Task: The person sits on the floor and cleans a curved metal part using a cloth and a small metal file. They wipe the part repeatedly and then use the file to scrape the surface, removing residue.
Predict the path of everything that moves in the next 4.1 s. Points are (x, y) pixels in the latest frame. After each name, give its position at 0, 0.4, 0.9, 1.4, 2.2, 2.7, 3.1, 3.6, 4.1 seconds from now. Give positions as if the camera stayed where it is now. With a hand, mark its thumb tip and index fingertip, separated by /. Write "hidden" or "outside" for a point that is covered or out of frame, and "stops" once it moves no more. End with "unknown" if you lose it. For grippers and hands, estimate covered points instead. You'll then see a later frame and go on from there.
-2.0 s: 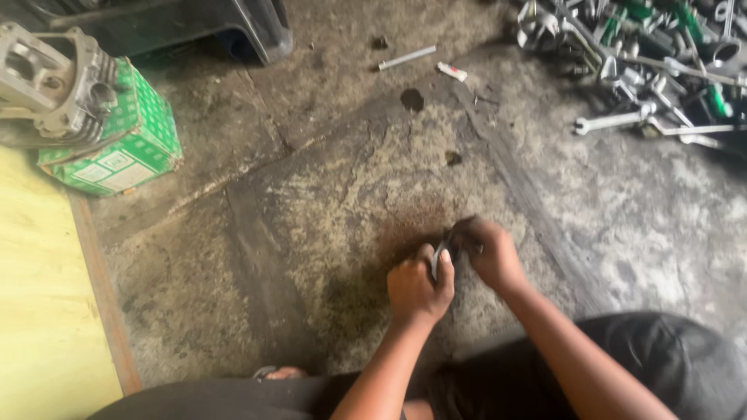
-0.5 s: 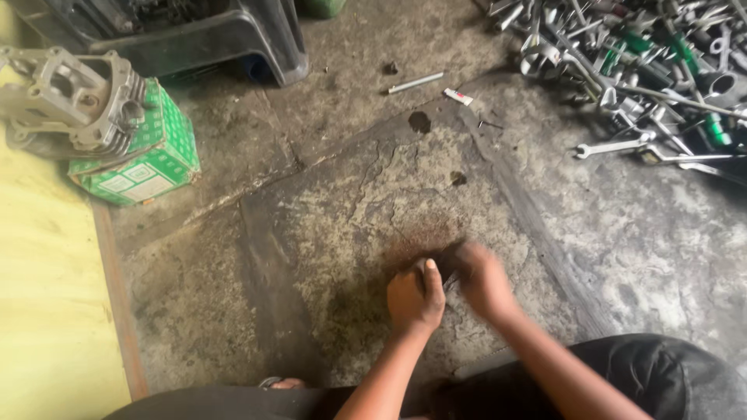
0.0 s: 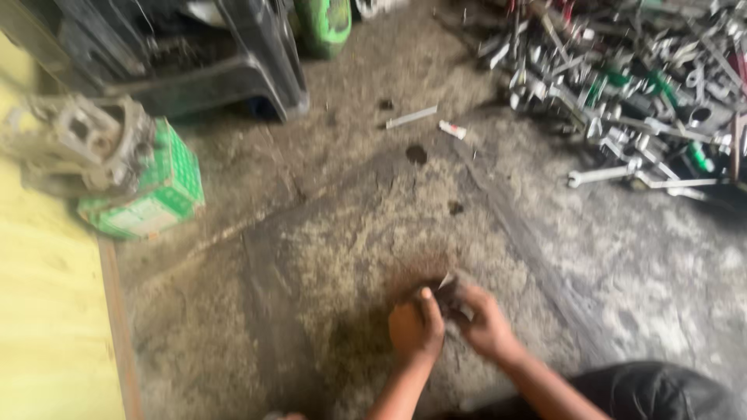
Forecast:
left hand: (430, 289)/(438, 296) (420, 293)/(431, 301) (424, 299)/(428, 312) (422, 297)/(423, 307) (416, 292)/(419, 313) (420, 284)/(425, 304) (422, 289)/(436, 290) (432, 286)/(432, 289) (434, 288)/(407, 268)
right hand: (450, 312)/(446, 292) (458, 283)/(453, 278) (461, 285)/(456, 280) (453, 306)/(443, 296) (453, 300)/(450, 293) (456, 291)/(446, 285) (449, 309)/(439, 304) (467, 299)/(457, 286) (468, 291)/(464, 289)

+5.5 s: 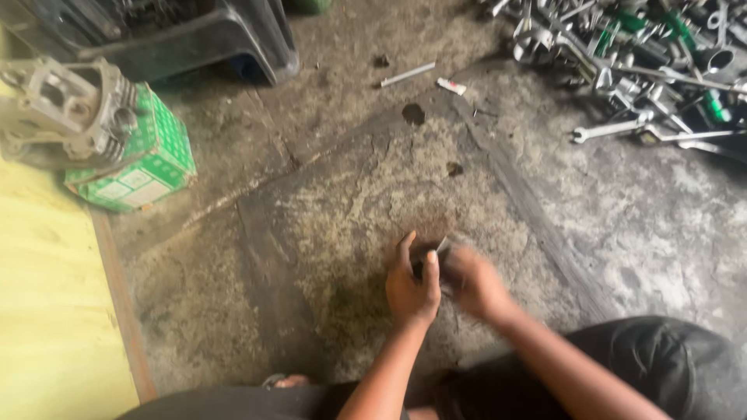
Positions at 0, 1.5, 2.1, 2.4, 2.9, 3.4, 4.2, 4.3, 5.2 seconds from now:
curved metal brake shoe: (427, 258) (434, 252) (440, 259) (440, 261) (453, 243) (445, 230) (422, 221) stops
small dark abrasive file piece: (448, 262) (452, 256) (458, 245) (472, 242) (508, 209) (489, 215) (490, 218) (486, 221) (482, 223)
left hand: (434, 253)/(410, 231) (439, 243)/(422, 228) (442, 253)/(424, 233) (441, 254)/(424, 232) (424, 249)/(448, 247) (408, 237)/(439, 225) (392, 230)/(420, 215) (390, 230)/(414, 214) (429, 244)/(432, 228)
right hand: (446, 280)/(440, 261) (454, 269)/(445, 260) (464, 255)/(450, 244) (473, 241)/(467, 236) (521, 204)/(515, 199) (506, 208)/(501, 203) (506, 207)/(493, 202) (503, 209)/(490, 205) (511, 207)/(490, 211)

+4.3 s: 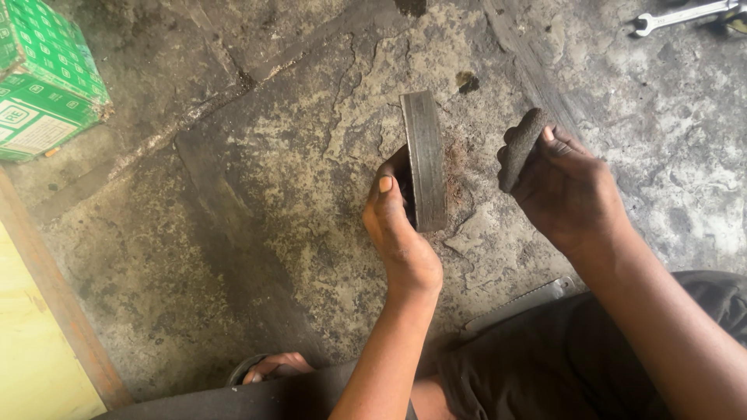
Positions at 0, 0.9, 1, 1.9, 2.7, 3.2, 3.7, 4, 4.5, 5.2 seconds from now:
curved metal brake shoe: (425, 161) (430, 152) (440, 154) (468, 174) (484, 198) (481, 172) (478, 171) (490, 168) (477, 173) (470, 174)
small dark abrasive file piece: (521, 149) (515, 154) (516, 155) (502, 151) (520, 182) (526, 156) (503, 164) (507, 153) (493, 162) (519, 198)
left hand: (384, 181)/(420, 147) (440, 190)/(444, 164) (449, 191)/(455, 165) (485, 179)/(469, 172) (480, 206)/(473, 194) (483, 183)/(478, 175) (477, 179)/(478, 165) (489, 186)/(493, 175) (480, 184)/(478, 175) (474, 183)/(475, 176)
right hand: (548, 132)/(529, 126) (562, 129)/(531, 137) (562, 129)/(531, 136) (489, 168)/(486, 163) (504, 182)/(495, 172) (504, 157)/(494, 149) (502, 157)/(488, 149) (488, 171)/(482, 160) (507, 156)/(496, 148) (523, 187)/(513, 170)

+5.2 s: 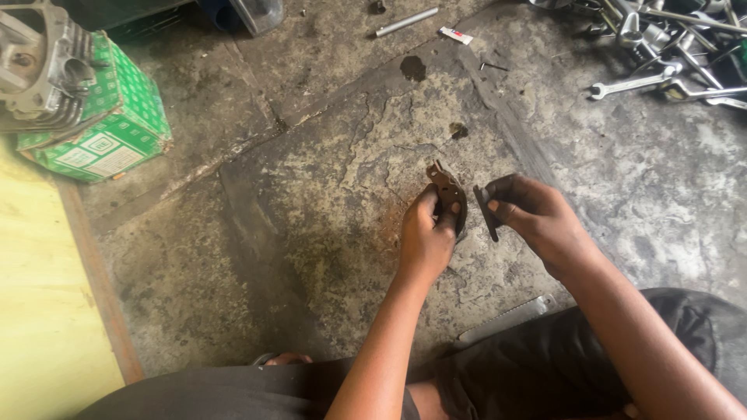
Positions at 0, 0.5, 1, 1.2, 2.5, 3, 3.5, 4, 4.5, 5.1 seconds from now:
curved metal brake shoe: (451, 198) (452, 197) (436, 208) (431, 203) (414, 189) (423, 193) (457, 214) (475, 222) (438, 218) (404, 182)
small dark abrasive file piece: (486, 213) (470, 189) (452, 210) (446, 236) (458, 243) stops
grey cloth rag: hidden hidden hidden hidden hidden hidden (497, 214) (475, 279) (468, 281) (488, 334)
left hand: (454, 205)/(455, 201) (455, 207)/(460, 205) (436, 216)/(444, 215) (433, 208)/(436, 206) (413, 195)/(415, 190) (421, 201)/(423, 203) (451, 217)/(467, 215) (466, 217)/(470, 208) (432, 213)/(444, 209) (387, 176)/(382, 154)
right hand: (492, 207)/(485, 195) (481, 184)/(475, 182) (462, 202)/(456, 198) (455, 216)/(449, 214) (453, 317)/(451, 293) outside (540, 192)/(505, 190) (493, 208)/(485, 178) (471, 238)/(468, 227) (519, 286)/(499, 258)

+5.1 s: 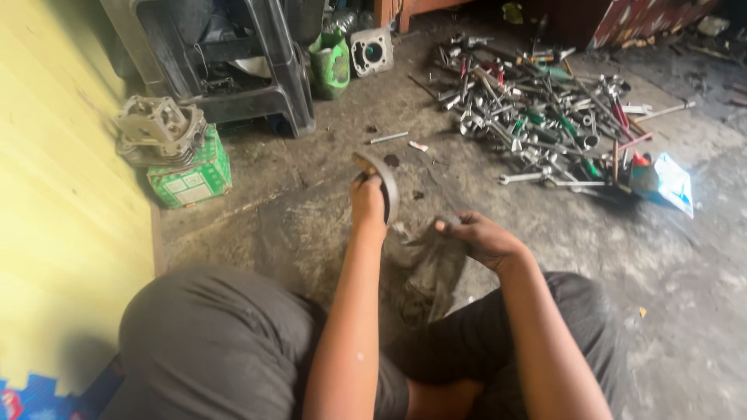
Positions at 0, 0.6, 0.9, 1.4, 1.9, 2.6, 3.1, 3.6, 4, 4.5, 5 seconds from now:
curved metal brake shoe: (384, 183) (368, 190) (403, 189) (464, 195) (436, 169) (424, 180) (418, 188) (426, 188) (426, 192) (432, 198) (428, 193)
grey cloth rag: (430, 266) (565, 215) (485, 211) (503, 204) (476, 215) (503, 198) (448, 208) (450, 209) (453, 210) (453, 211) (470, 203)
left hand: (374, 174)/(373, 168) (358, 182)/(360, 179) (393, 180)/(392, 176) (456, 193)/(470, 193) (428, 160)/(444, 156) (413, 169)/(426, 163) (406, 181)/(416, 175) (418, 187)/(427, 185) (416, 188)/(427, 185) (421, 197)/(438, 197) (411, 188)/(430, 182)
right hand: (443, 223)/(437, 220) (628, 190)/(601, 173) (518, 197)/(507, 194) (522, 191)/(510, 163) (484, 220)/(468, 207) (518, 199)/(512, 185) (451, 216)/(449, 204) (441, 209)/(443, 205) (446, 212)/(445, 206) (444, 209)/(443, 207) (466, 195)/(454, 191)

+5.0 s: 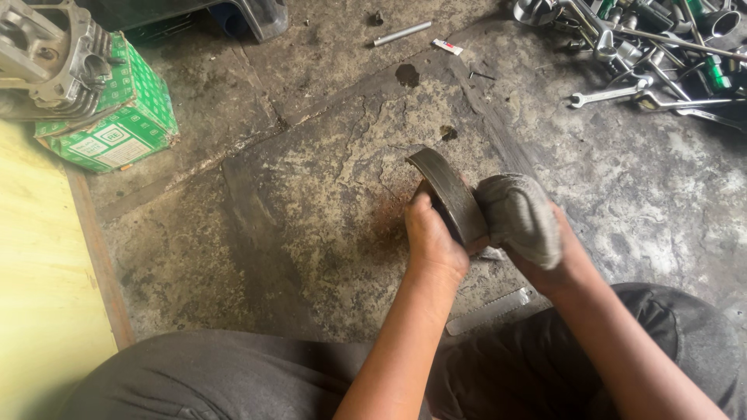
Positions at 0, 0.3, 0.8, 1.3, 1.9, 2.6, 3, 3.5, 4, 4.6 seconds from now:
curved metal brake shoe: (451, 196) (475, 196) (506, 201) (559, 211) (547, 215) (559, 226) (444, 176) (546, 220) (459, 175) (463, 172)
grey cloth rag: (518, 217) (555, 226) (568, 196) (586, 190) (590, 194) (589, 210) (524, 237) (560, 211) (509, 226) (544, 226)
left hand: (426, 190)/(453, 177) (463, 178)/(504, 174) (492, 190)/(506, 206) (555, 212)/(551, 206) (530, 198)/(563, 202) (528, 222)/(567, 230) (420, 172)/(441, 156) (528, 243)/(530, 258) (464, 180)/(488, 194) (450, 170)/(460, 184)
right hand: (512, 206)/(492, 195) (605, 201)/(548, 198) (565, 182)/(524, 186) (573, 186)/(544, 176) (555, 212)/(531, 185) (552, 176)/(541, 164) (474, 210)/(485, 192) (539, 158)/(527, 160) (488, 218)/(482, 212) (490, 230)/(494, 181)

